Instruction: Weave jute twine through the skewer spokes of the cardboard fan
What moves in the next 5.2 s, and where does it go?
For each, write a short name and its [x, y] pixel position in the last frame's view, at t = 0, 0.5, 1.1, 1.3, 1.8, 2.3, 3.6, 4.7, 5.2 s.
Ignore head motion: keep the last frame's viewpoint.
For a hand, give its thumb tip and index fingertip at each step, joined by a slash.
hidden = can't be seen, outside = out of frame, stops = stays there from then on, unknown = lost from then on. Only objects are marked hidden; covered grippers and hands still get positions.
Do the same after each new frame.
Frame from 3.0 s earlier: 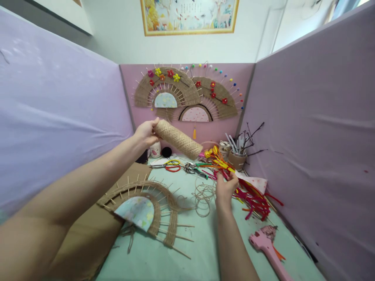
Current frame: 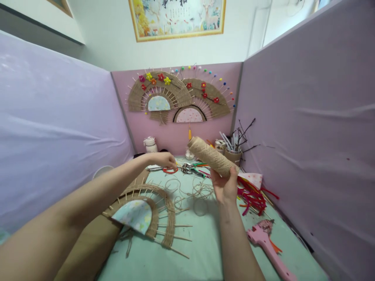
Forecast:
spool of jute twine: [212, 157] [208, 160] [208, 159] [204, 159] [176, 149] [154, 144] [178, 144] [177, 147] [177, 147]
left hand: [177, 169]/[176, 167] [177, 157]/[173, 155] [190, 143]/[192, 147] [186, 137]/[188, 140] [173, 133]/[172, 134] [159, 131]/[156, 133] [179, 144]/[175, 132] [130, 228]/[119, 223] [143, 204]/[140, 200]
right hand: [230, 164]/[228, 162] [231, 164]/[222, 162] [230, 165]/[223, 162] [237, 167]/[228, 162] [227, 164]/[222, 170] [236, 169]/[231, 173] [219, 168]/[218, 175] [163, 208]/[163, 193] [164, 210]/[164, 195]

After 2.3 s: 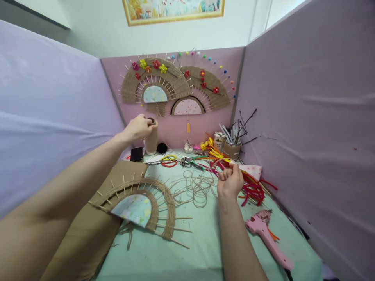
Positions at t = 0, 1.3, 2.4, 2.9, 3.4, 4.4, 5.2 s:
spool of jute twine: [151, 137] [176, 137] [175, 140] [175, 140] hidden hidden hidden
half-woven cardboard fan with skewer spokes: [142, 205] [142, 205] [139, 207] [141, 200] [142, 138] [156, 120] [170, 124]
loose length of jute twine: [197, 188] [195, 182] [201, 188] [201, 188] [193, 187] [196, 177] [197, 180]
left hand: [155, 124]/[152, 126] [177, 138]/[173, 126] [129, 223]/[117, 219] [141, 199]/[138, 195] [142, 146]/[140, 141] [153, 125]/[150, 123] [170, 131]/[169, 130]
right hand: [236, 162]/[231, 166] [219, 161]/[217, 168] [162, 202]/[162, 187] [163, 204]/[163, 190] [183, 150]/[182, 147] [196, 128]/[198, 127] [199, 128]/[200, 131]

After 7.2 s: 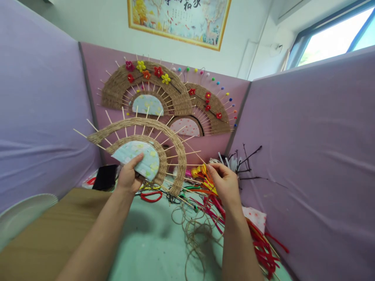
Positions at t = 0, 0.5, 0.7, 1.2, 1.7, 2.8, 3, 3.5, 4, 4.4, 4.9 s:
half-woven cardboard fan with skewer spokes: [142, 149] [140, 149] [140, 150] [139, 150] [121, 146] [111, 143] [120, 142] [129, 147] [141, 153] [135, 150] [145, 155]
loose length of jute twine: [197, 233] [197, 232] [197, 232] [195, 230] [197, 228] [193, 225] [194, 227] [199, 228] [200, 228] [197, 218] [199, 216]
left hand: [144, 155]/[141, 148] [139, 153]/[137, 147] [139, 153]/[137, 146] [138, 153]/[135, 147] [129, 151]/[123, 145] [124, 150]/[117, 145] [133, 150]/[125, 144] [132, 150]/[128, 144] [135, 153]/[136, 147] [134, 152]/[130, 144] [142, 156]/[143, 149]
right hand: [207, 165]/[205, 167] [212, 163]/[198, 166] [215, 162]/[197, 168] [210, 162]/[190, 168] [201, 165]/[195, 170] [180, 173]/[176, 174] [184, 172]/[181, 175] [187, 174]/[189, 181] [192, 181]/[189, 181] [196, 169]/[201, 179] [197, 174]/[197, 179]

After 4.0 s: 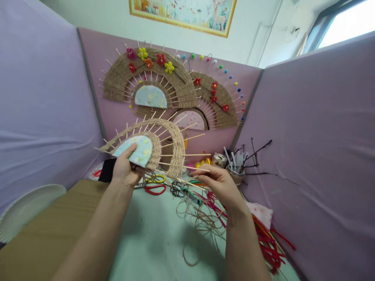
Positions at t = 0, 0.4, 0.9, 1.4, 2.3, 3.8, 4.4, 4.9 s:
half-woven cardboard fan with skewer spokes: [144, 146] [138, 143] [148, 148] [149, 146] [140, 144] [157, 159] [162, 163] [161, 160]
loose length of jute twine: [204, 222] [201, 213] [203, 210] [196, 209] [189, 210] [205, 207] [208, 209] [205, 214]
left hand: [138, 146]/[139, 140] [137, 145]/[132, 137] [145, 149]/[146, 142] [141, 147]/[141, 143] [136, 146]/[134, 142] [150, 155]/[153, 147] [153, 157]/[158, 150] [154, 157]/[156, 152]
right hand: [196, 175]/[193, 175] [200, 163]/[206, 173] [201, 168]/[201, 173] [195, 163]/[195, 158] [186, 167]/[190, 161] [213, 167]/[212, 170] [202, 168]/[204, 173] [200, 166]/[202, 172]

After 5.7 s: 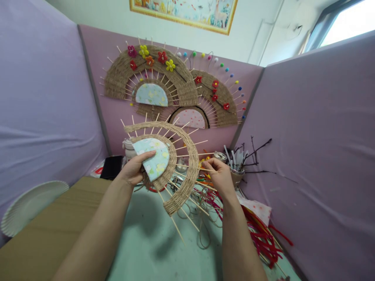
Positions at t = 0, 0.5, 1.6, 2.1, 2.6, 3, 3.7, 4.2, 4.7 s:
half-woven cardboard fan with skewer spokes: [162, 157] [162, 157] [130, 135] [134, 134] [150, 139] [154, 142] [159, 146] stops
loose length of jute twine: [203, 214] [203, 214] [201, 203] [196, 209] [197, 211] stops
left hand: [157, 153]/[158, 148] [157, 153]/[158, 148] [132, 141]/[130, 135] [135, 143]/[134, 135] [154, 149]/[153, 146] [158, 152]/[157, 149] stops
right hand: [202, 161]/[204, 168] [202, 161]/[204, 168] [253, 159]/[252, 168] [244, 159]/[243, 159] [203, 156]/[206, 150] [210, 156]/[207, 159] [214, 156]/[211, 159] [213, 156]/[210, 159] [216, 160]/[214, 159]

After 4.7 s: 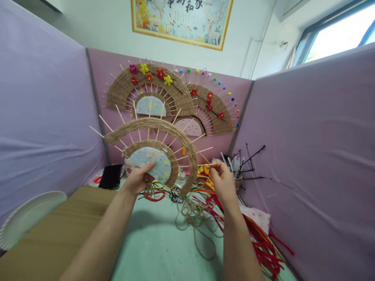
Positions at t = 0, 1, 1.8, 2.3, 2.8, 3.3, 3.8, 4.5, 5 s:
half-woven cardboard fan with skewer spokes: [155, 154] [159, 157] [160, 159] [162, 160] [165, 162] [164, 161] [168, 160] [165, 159] [164, 163]
left hand: [157, 163]/[156, 159] [158, 165]/[156, 161] [160, 166]/[158, 162] [161, 168]/[159, 163] [163, 171]/[161, 167] [162, 169]/[160, 165] [166, 171]/[165, 166] [164, 167]/[162, 162] [161, 166]/[161, 163]
right hand: [212, 167]/[211, 166] [241, 163]/[241, 163] [250, 165]/[252, 166] [251, 165]/[254, 168] [242, 163]/[243, 158] [228, 167]/[224, 171] [208, 164]/[207, 167] [213, 164]/[212, 166] [222, 164]/[222, 167]

